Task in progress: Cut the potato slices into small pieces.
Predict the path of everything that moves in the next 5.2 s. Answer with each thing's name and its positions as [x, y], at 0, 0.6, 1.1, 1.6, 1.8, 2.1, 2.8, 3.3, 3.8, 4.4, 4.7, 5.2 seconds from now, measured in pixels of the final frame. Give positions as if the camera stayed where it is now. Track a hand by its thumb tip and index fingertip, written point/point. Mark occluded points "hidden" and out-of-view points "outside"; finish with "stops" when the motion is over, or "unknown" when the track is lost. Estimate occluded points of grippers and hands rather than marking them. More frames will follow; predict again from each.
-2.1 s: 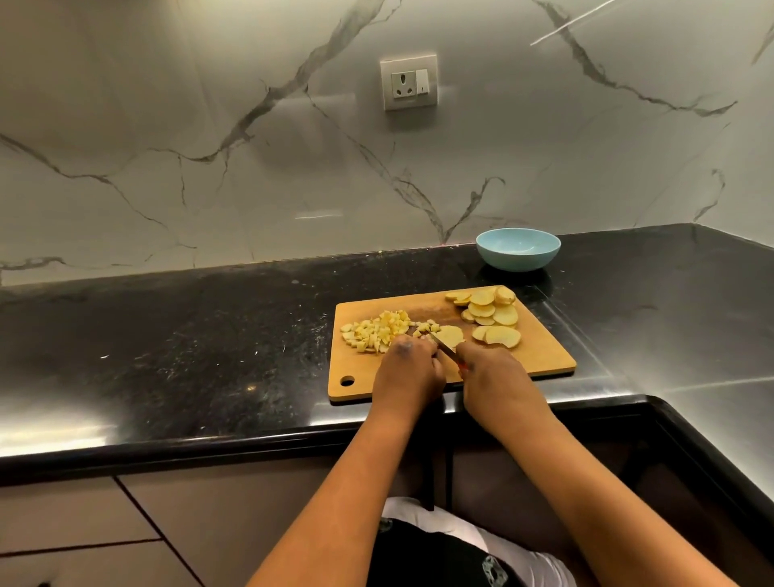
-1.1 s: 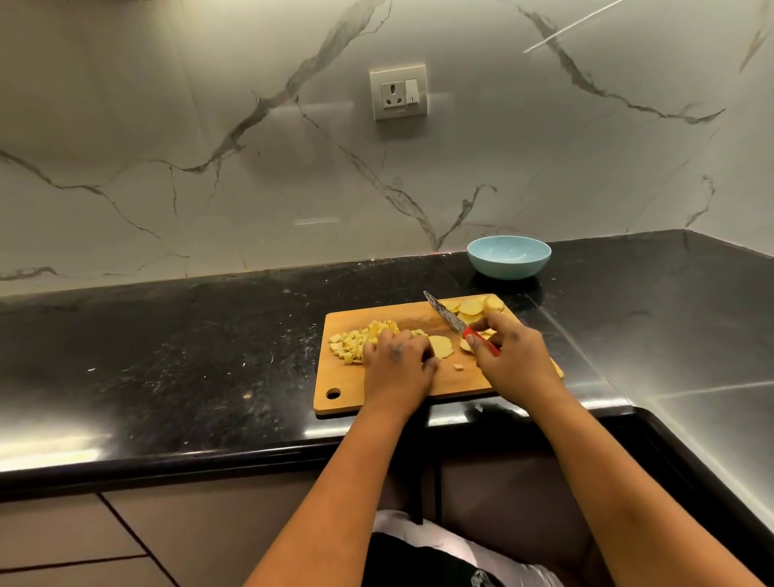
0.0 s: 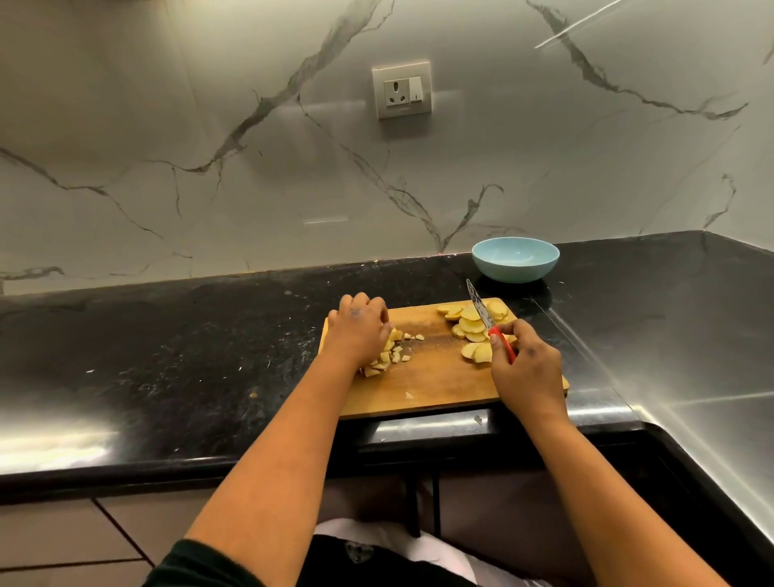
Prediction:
red-handled knife: [490, 323] [499, 317] [500, 316] [495, 316] [484, 325] [475, 356] [462, 354] [453, 353] [455, 357] [454, 352] [462, 370] [502, 323]
round potato slice: [472, 312] [472, 312] [475, 310] [439, 345] [436, 351] [436, 351] [435, 353] [435, 354] [435, 355] [434, 353] [434, 353] [442, 356]
left hand: [391, 318]/[384, 313] [395, 305]/[401, 298] [478, 322]/[478, 298] [446, 357]/[443, 324] [434, 345]/[434, 323] [423, 362]/[439, 344] [427, 367]/[438, 345] [426, 368]/[434, 353] [428, 367]/[435, 353] [422, 368]/[431, 352] [424, 366]/[432, 359] [452, 353]/[444, 345]
right hand: [494, 336]/[496, 332] [502, 328]/[504, 329] [502, 327]/[502, 326] [497, 327]/[498, 326] [488, 338]/[491, 334] [482, 361]/[478, 346] [497, 356]/[484, 334] [473, 373]/[462, 343] [470, 368]/[455, 350] [468, 360]/[455, 348] [482, 383]/[467, 357] [505, 332]/[508, 327]

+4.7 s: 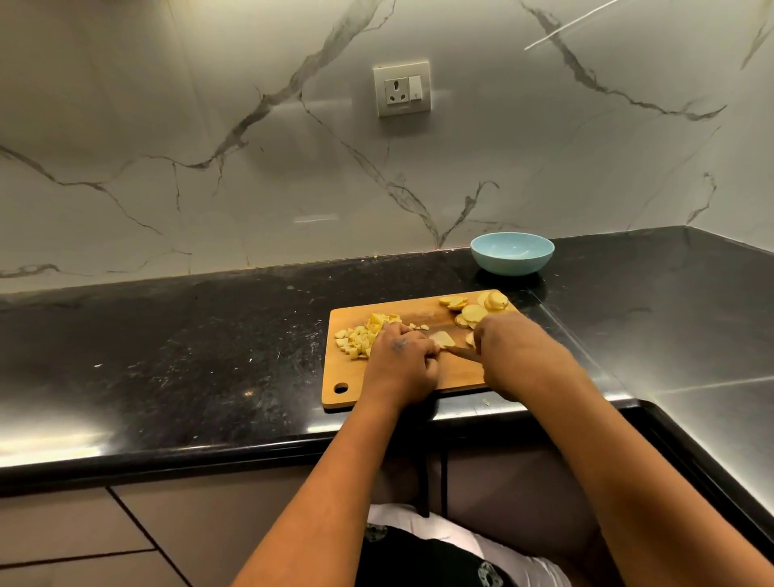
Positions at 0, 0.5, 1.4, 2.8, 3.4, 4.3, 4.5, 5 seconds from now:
red-handled knife: [470, 355] [505, 311] [502, 313] [498, 315] [495, 316] [494, 318] [494, 317] [486, 334]
left hand: [432, 353]/[438, 346] [458, 340]/[450, 333] [458, 329]/[438, 334] [439, 347]/[455, 330] [465, 346]/[433, 340] [433, 332]/[434, 317] [436, 323]/[436, 312] [449, 341]/[442, 325]
right hand: [490, 366]/[475, 343] [508, 319]/[511, 314] [505, 325]/[507, 321] [501, 328]/[503, 322] [499, 329]/[502, 324] [497, 330]/[500, 323] [498, 331]/[502, 325] [493, 340]/[493, 322]

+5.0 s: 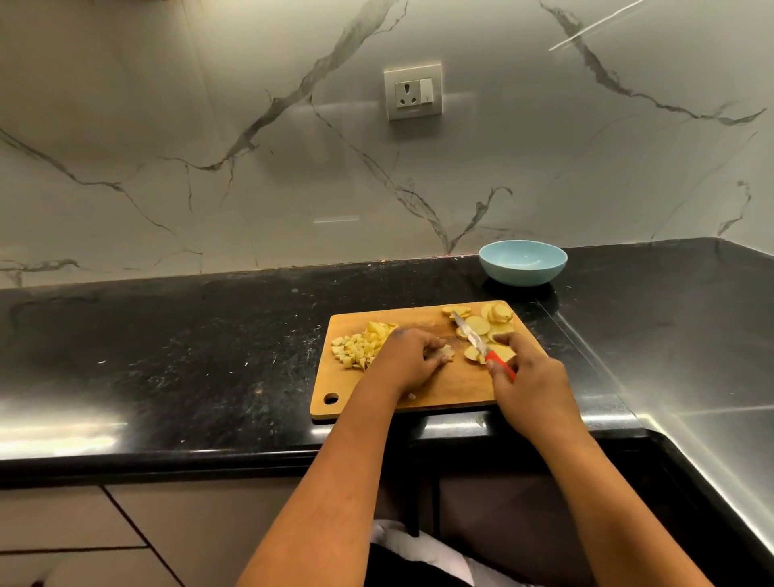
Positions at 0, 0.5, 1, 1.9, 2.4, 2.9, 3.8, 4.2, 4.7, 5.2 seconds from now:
red-handled knife: [484, 350] [459, 363] [484, 364] [476, 368] [450, 372] [453, 369] [459, 345] [479, 326] stops
left hand: [446, 354]/[441, 336] [439, 351]/[436, 342] [436, 348]/[436, 339] [421, 359]/[431, 338] [419, 363]/[430, 360] [422, 366]/[429, 375] [416, 359]/[422, 333] [452, 362]/[428, 334] [453, 338]/[454, 331] [397, 319]/[394, 319]
right hand: [490, 356]/[493, 338] [474, 372]/[464, 373] [496, 375]/[486, 360] [488, 377]/[480, 366] [464, 391]/[456, 387] [478, 391]/[461, 367] [466, 356]/[465, 344] [482, 340]/[481, 333] [484, 337]/[486, 328] [483, 339]/[484, 328]

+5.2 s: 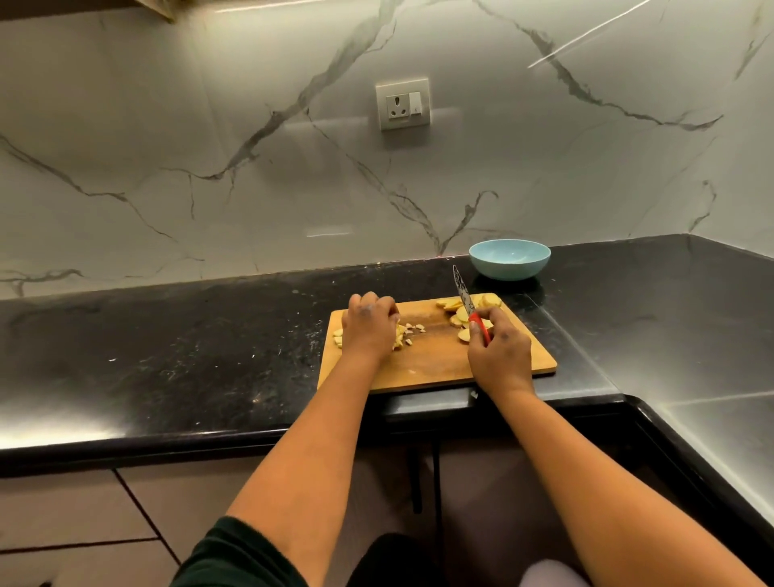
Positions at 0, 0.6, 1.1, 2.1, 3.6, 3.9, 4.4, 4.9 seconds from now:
red-handled knife: [470, 309] [493, 302] [505, 300] [493, 301] [455, 340] [452, 343] [446, 336] [461, 356]
small potato slice: hidden hidden [470, 313] [442, 337] stops
left hand: [394, 308]/[392, 309] [392, 300]/[384, 297] [459, 336]/[465, 316] [432, 327]/[436, 323] [436, 335]/[440, 342] [436, 337]/[440, 343] [435, 335]/[438, 341] [434, 334]/[435, 330]
right hand: [474, 321]/[476, 312] [496, 312]/[496, 310] [511, 310]/[508, 307] [497, 311]/[498, 305] [471, 344]/[462, 339] [459, 349]/[454, 347] [460, 341]/[453, 341] [480, 367]/[468, 365]

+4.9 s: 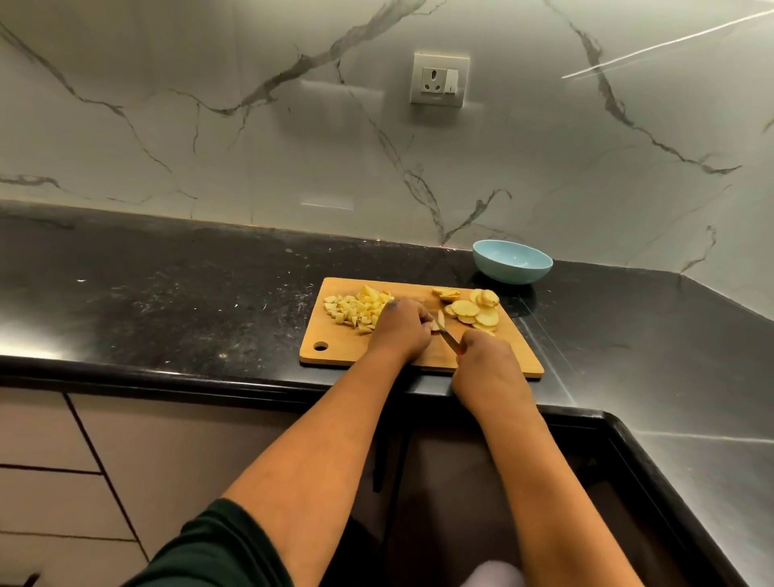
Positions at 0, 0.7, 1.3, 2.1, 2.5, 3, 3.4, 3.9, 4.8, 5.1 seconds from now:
red-handled knife: [453, 345] [445, 338] [438, 327] [450, 338] [453, 335] [475, 358] [476, 326] [479, 319] [479, 319] [475, 324]
left hand: [428, 319]/[429, 315] [421, 321]/[430, 320] [421, 324]/[428, 327] [412, 319]/[419, 301] [414, 318]/[418, 301] [423, 321]/[421, 301] [425, 323]/[425, 305] [468, 321]/[424, 312] [446, 327]/[434, 321] [434, 322]/[434, 316]
right hand: [472, 359]/[459, 355] [456, 347]/[450, 337] [443, 338]/[436, 328] [456, 345]/[452, 341] [461, 341]/[453, 334] [481, 361]/[480, 359] [481, 331]/[479, 333] [484, 328]/[483, 326] [482, 330]/[482, 326] [477, 337]/[476, 331]

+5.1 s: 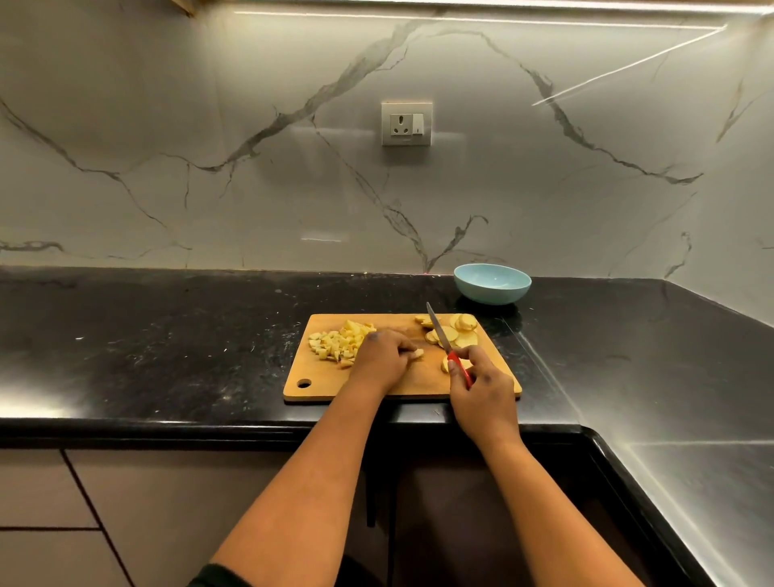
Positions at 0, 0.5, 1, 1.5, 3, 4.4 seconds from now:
red-handled knife: [449, 350] [443, 369] [432, 366] [458, 376] [434, 363] [447, 327]
right hand: [451, 362]/[451, 357] [451, 373]/[449, 366] [436, 371]/[431, 368] [475, 387]/[472, 372] [440, 365]/[441, 357] [450, 337]/[451, 340]

